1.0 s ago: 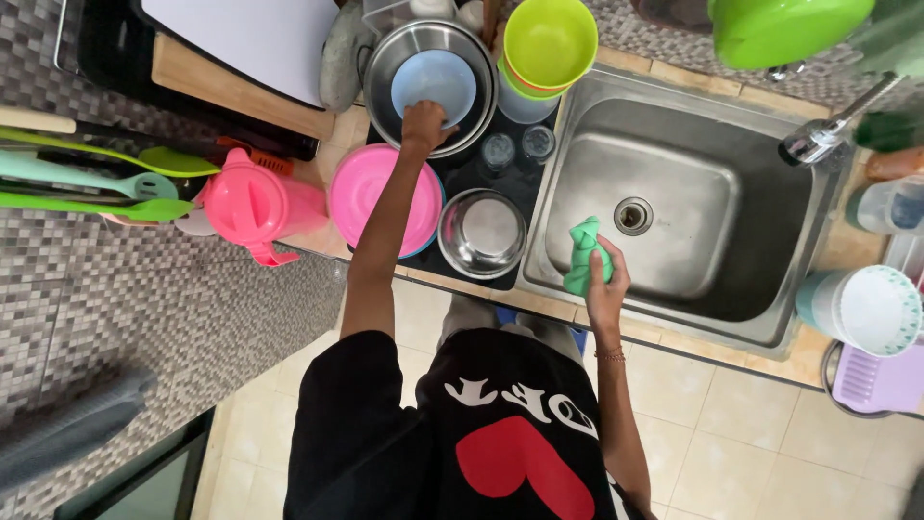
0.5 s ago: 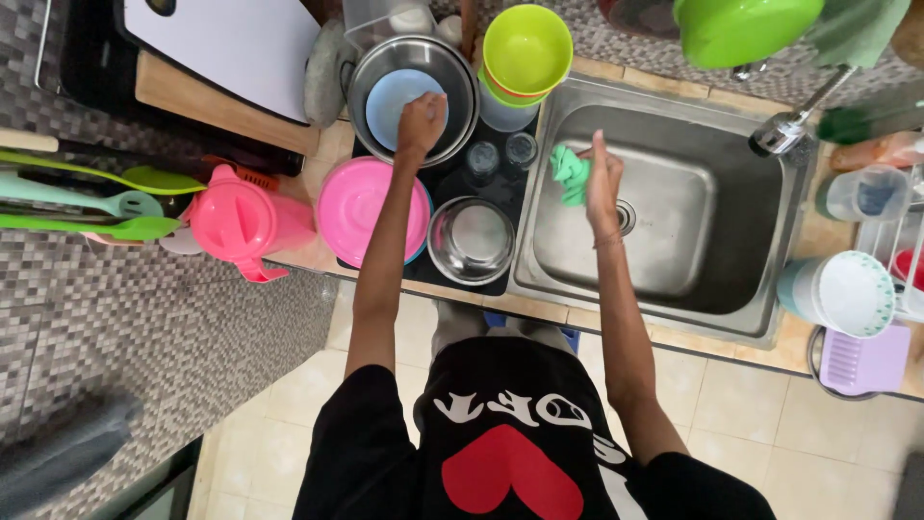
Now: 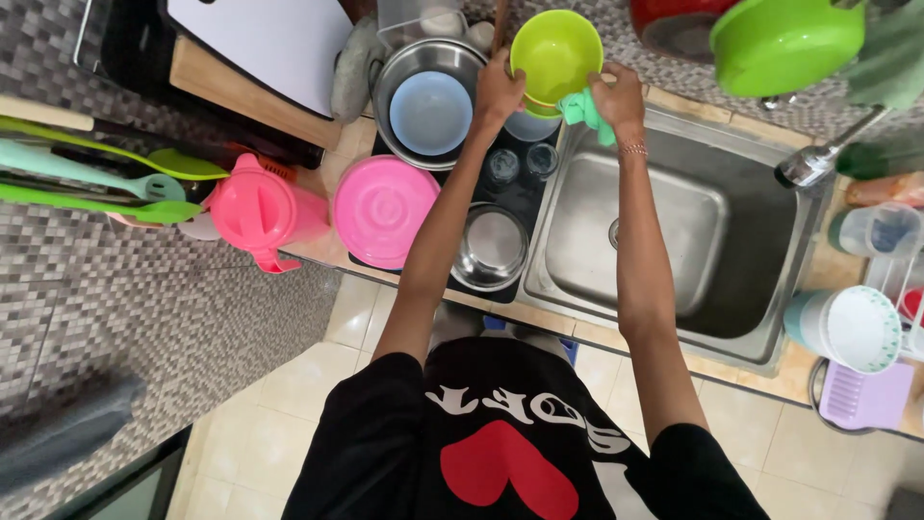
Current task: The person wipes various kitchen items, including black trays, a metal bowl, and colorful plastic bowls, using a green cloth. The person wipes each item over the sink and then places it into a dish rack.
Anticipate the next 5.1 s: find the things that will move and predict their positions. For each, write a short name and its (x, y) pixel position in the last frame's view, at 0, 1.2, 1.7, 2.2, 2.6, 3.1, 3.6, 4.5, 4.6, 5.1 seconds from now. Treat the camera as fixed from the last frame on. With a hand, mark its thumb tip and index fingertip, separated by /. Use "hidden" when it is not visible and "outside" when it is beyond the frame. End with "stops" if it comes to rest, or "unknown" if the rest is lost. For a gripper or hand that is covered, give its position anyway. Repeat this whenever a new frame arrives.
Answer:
green cloth: (583, 113) (564, 207) (572, 243) (602, 270) (615, 278) (627, 290) (624, 294) (607, 291) (627, 275) (635, 268)
stack of lime green and orange bowls: (556, 56) (429, 115) (432, 127) stops
steel bowl: (488, 246) (488, 246) (488, 246) (488, 246) (488, 246) (481, 240) (500, 229) (573, 250) (573, 270) (572, 285)
left hand: (521, 67)/(518, 56) (422, 138)/(404, 131) (442, 271)/(432, 269) (445, 277)/(440, 274) (446, 269)/(444, 268) (439, 254)/(442, 257) (465, 230)/(469, 229) (545, 262)/(554, 252) (549, 271)/(559, 265) (506, 273)/(524, 261)
right hand: (589, 73)/(596, 69) (576, 177)/(568, 176) (582, 214)/(572, 212) (611, 243)/(601, 241) (626, 252)/(615, 250) (639, 265)/(626, 262) (639, 267)/(621, 268) (607, 312)/(612, 286) (626, 297)/(629, 269) (653, 265)/(640, 243)

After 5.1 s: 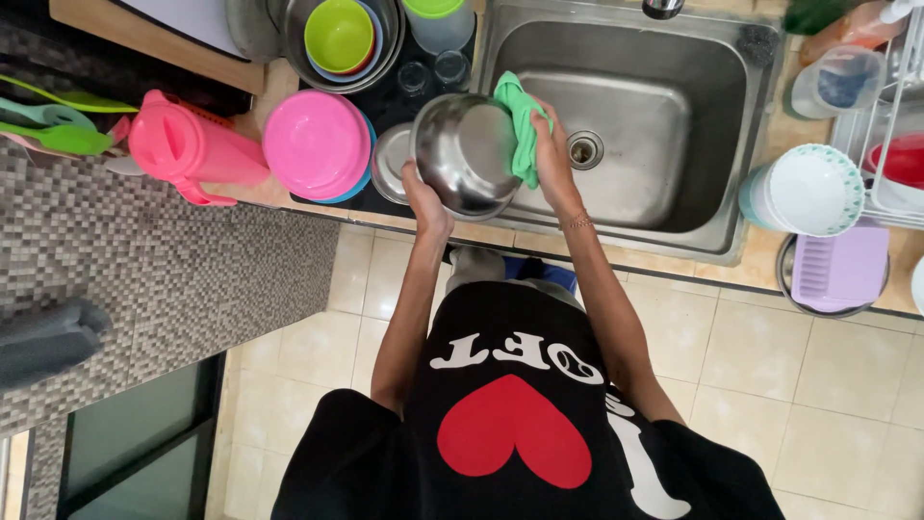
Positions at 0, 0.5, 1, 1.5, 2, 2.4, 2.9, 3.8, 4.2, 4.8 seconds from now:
green cloth: (520, 124) (485, 105) (564, 111) (604, 95) (525, 134) (513, 137) (595, 146) (525, 139) (506, 128) (518, 142)
steel bowl: (465, 155) (488, 166) (498, 143) (504, 128) (533, 129) (483, 121) outside outside stops
light blue plastic bowl: (352, 77) (352, 77) (352, 77) (352, 77) (352, 77) (352, 77) (352, 77) (352, 77) (352, 77) (374, 41)
left hand: (409, 158)/(428, 146) (464, 173)/(479, 166) (477, 190)/(474, 169) (450, 161)/(439, 132) (501, 172)/(479, 126) (451, 147)/(435, 111) (371, 12)/(349, 9) outside/(383, 7) (358, 33)/(347, 25) (375, 78)/(372, 54)
right hand: (532, 115)/(521, 98) (491, 127)/(487, 96) (563, 131)/(555, 96) (578, 128)/(598, 92) (522, 139)/(529, 110) (509, 165)/(505, 137) (592, 169)/(598, 137) (533, 146)/(529, 123) (514, 130)/(510, 110) (529, 144)/(530, 124)

